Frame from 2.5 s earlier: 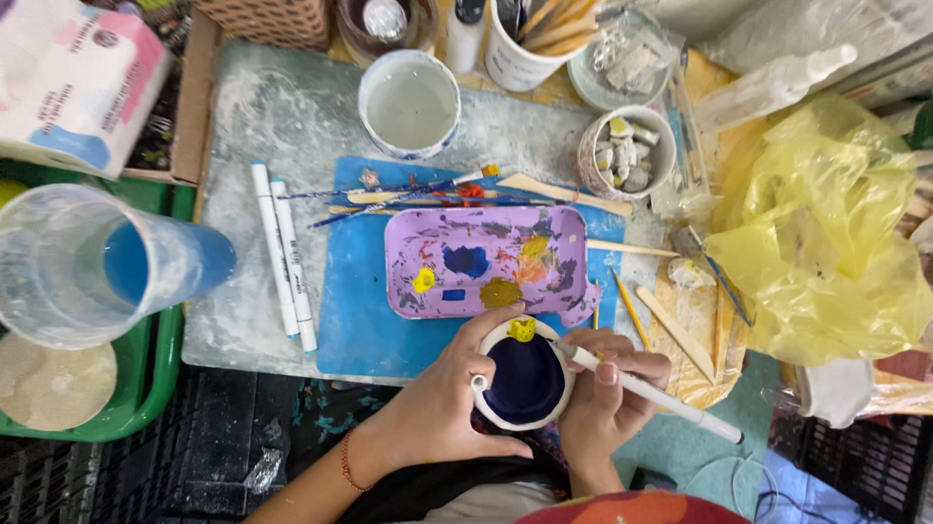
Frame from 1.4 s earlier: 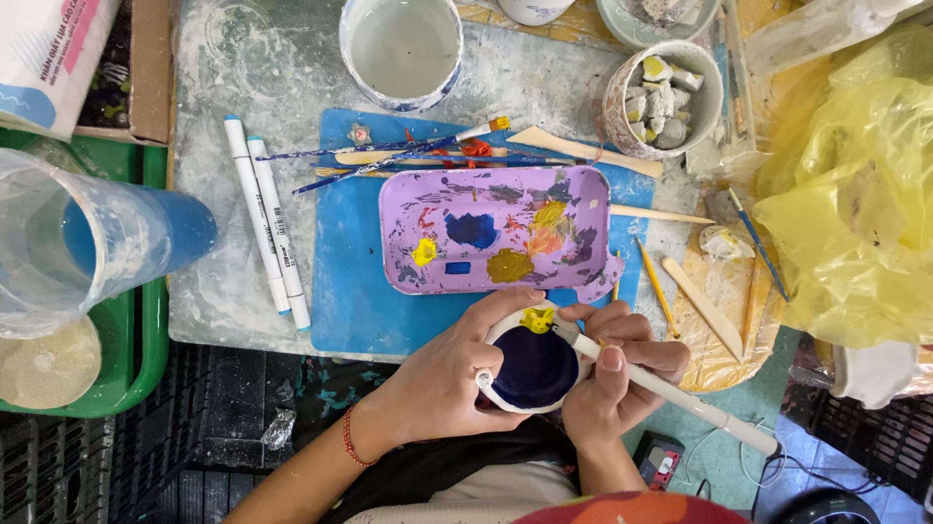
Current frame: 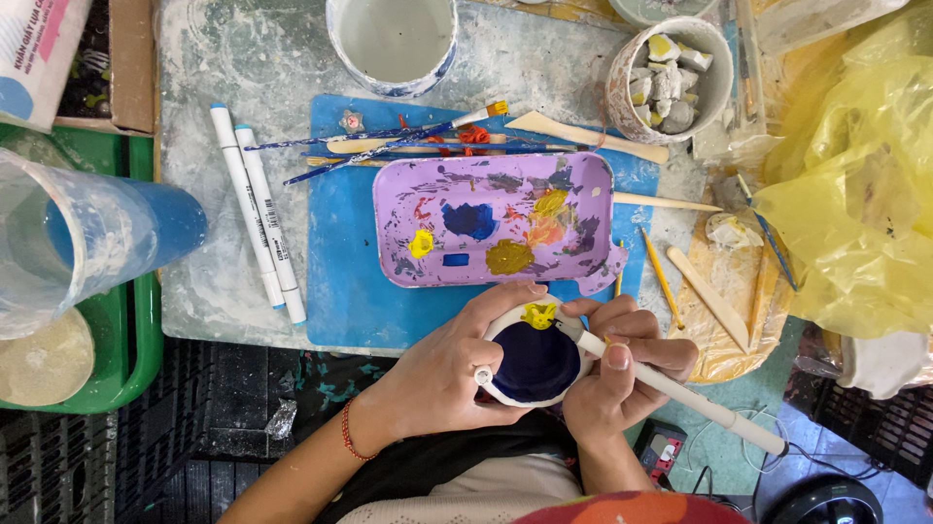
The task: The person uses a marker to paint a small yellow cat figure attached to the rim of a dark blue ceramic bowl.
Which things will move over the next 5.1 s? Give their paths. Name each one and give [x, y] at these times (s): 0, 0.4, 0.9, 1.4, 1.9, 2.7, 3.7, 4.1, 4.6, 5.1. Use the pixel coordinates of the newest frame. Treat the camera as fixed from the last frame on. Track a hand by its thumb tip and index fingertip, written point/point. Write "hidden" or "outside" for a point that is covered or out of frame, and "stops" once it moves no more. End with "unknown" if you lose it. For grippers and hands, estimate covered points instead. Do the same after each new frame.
white fine-tip marker: [672, 389] [671, 387] [672, 387] [671, 386] [663, 402] [656, 411] [595, 439] stops
small white marker cap: [483, 376] [483, 375] [483, 375] [485, 375] [485, 376] [485, 378] [480, 404] stops
right hand: [620, 344]/[636, 344] [617, 343]/[635, 345] [618, 343]/[636, 345] [619, 343]/[637, 345] [612, 361]/[636, 355] [606, 359]/[626, 357] [562, 393]/[602, 402] [565, 393]/[604, 401] [561, 392]/[602, 399] [560, 385]/[598, 392]

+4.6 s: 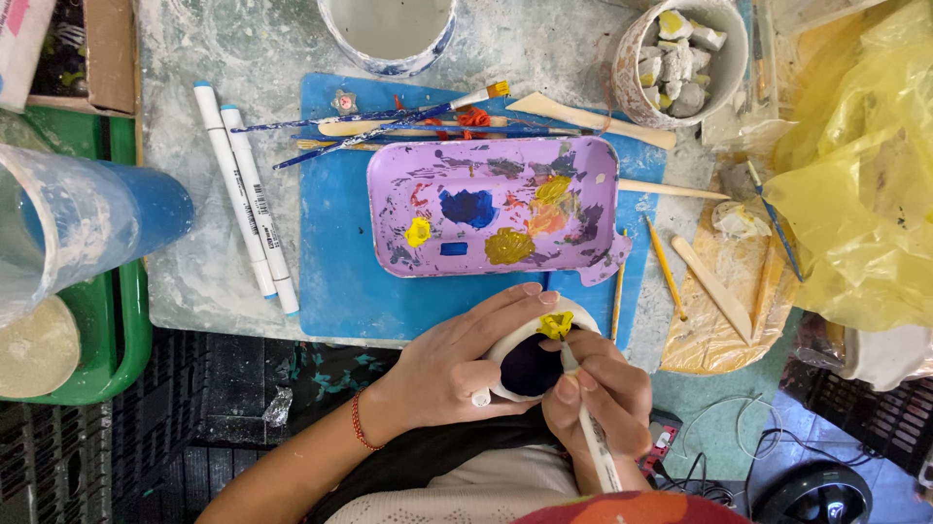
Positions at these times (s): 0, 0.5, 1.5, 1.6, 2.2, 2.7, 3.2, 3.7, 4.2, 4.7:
white fine-tip marker: [593, 429] [592, 427] [595, 429] [595, 429] [597, 429] [599, 430] [599, 430] [613, 433] [633, 430] [599, 431]
left hand: [539, 402]/[519, 355] [542, 401]/[516, 359] [541, 400]/[515, 360] [542, 399]/[512, 361] [542, 399]/[524, 355] [540, 405]/[507, 364] [544, 400]/[497, 367] [540, 405]/[485, 376] [527, 404]/[501, 370] [519, 405]/[507, 371]
right hand: [559, 384]/[601, 391] [558, 377]/[597, 384] [562, 385]/[602, 390] [562, 386]/[603, 391] [564, 385]/[602, 387] [569, 389]/[606, 388] [565, 385]/[605, 390] [593, 387]/[628, 395] [591, 385]/[626, 380] [563, 380]/[598, 388]

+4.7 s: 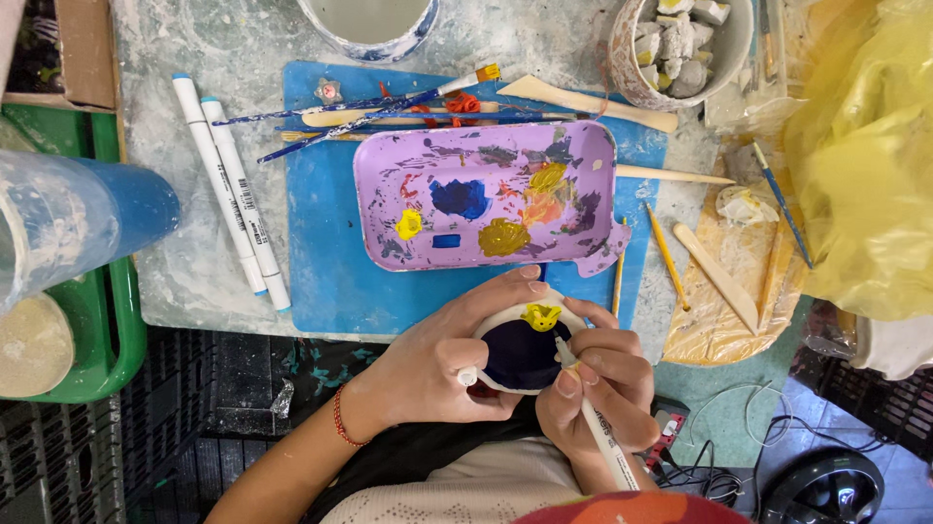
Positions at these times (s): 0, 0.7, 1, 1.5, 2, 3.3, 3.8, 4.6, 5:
left hand: [518, 398]/[504, 365] [518, 399]/[495, 369] [517, 401]/[511, 358] [517, 401]/[503, 366] [517, 400]/[501, 367] [519, 396]/[495, 370] [518, 399]/[494, 368] [518, 396]/[482, 374] [519, 397]/[490, 369]

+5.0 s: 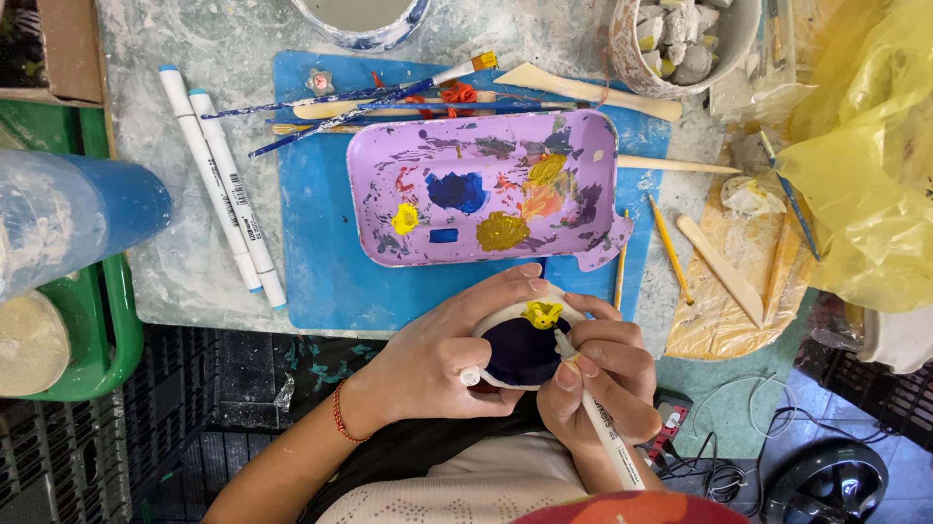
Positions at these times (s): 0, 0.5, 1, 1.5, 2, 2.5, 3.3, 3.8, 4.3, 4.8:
white fine-tip marker: [602, 416] [678, 397] [654, 431] [704, 414] [635, 424] [619, 420] [617, 416] [618, 419] stops
left hand: [518, 396]/[489, 367] [525, 403]/[509, 357] [520, 409]/[465, 377] [521, 401]/[472, 378] [519, 403]/[497, 371] [520, 402]/[495, 370] [524, 399]/[483, 371] [525, 400]/[487, 373] stops
right hand: [560, 368]/[596, 373] [627, 353]/[645, 338] [612, 382]/[649, 378] [650, 385]/[655, 347] [604, 372]/[637, 374] [586, 369]/[609, 366] [587, 366]/[610, 367] [588, 367]/[611, 372] [591, 371]/[614, 368] [594, 377]/[618, 372]

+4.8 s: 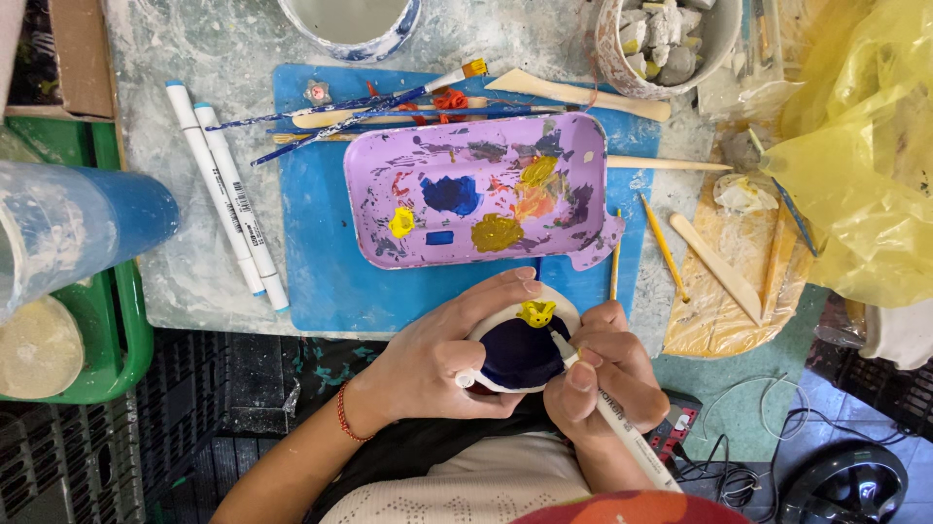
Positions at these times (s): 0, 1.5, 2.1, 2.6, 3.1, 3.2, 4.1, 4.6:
white fine-tip marker: [615, 416] [594, 416] [594, 413] [595, 412] [595, 413] [599, 415] stops
right hand: [587, 371]/[612, 366] [565, 372]/[590, 368] [560, 362]/[575, 360] [563, 365]/[576, 368] [565, 369]/[590, 368] [572, 371]/[597, 370] stops

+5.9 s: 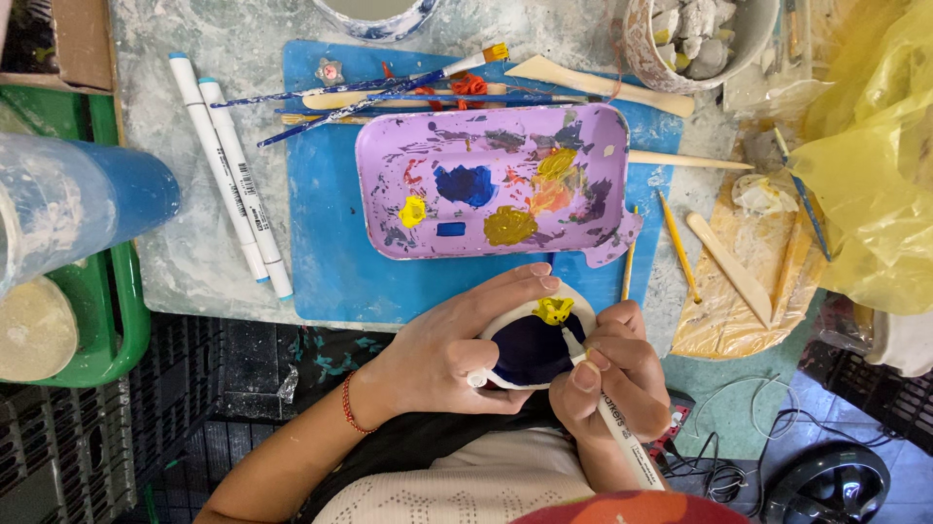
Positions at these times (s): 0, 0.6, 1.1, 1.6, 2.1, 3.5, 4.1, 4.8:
white fine-tip marker: [614, 413] [645, 422] [625, 414] stops
left hand: [529, 397]/[500, 364] [527, 397]/[501, 364] [527, 404]/[496, 365] [526, 402]/[484, 365] [524, 403]/[503, 363] [525, 402]/[500, 366] [528, 400]/[493, 365] [529, 399]/[477, 367]
right hand: [591, 373]/[615, 370] [618, 383]/[653, 380] [588, 361]/[623, 361] [576, 351]/[611, 354] [575, 349]/[609, 350] [577, 345]/[598, 343] [577, 348]/[604, 344] [575, 349]/[607, 348]

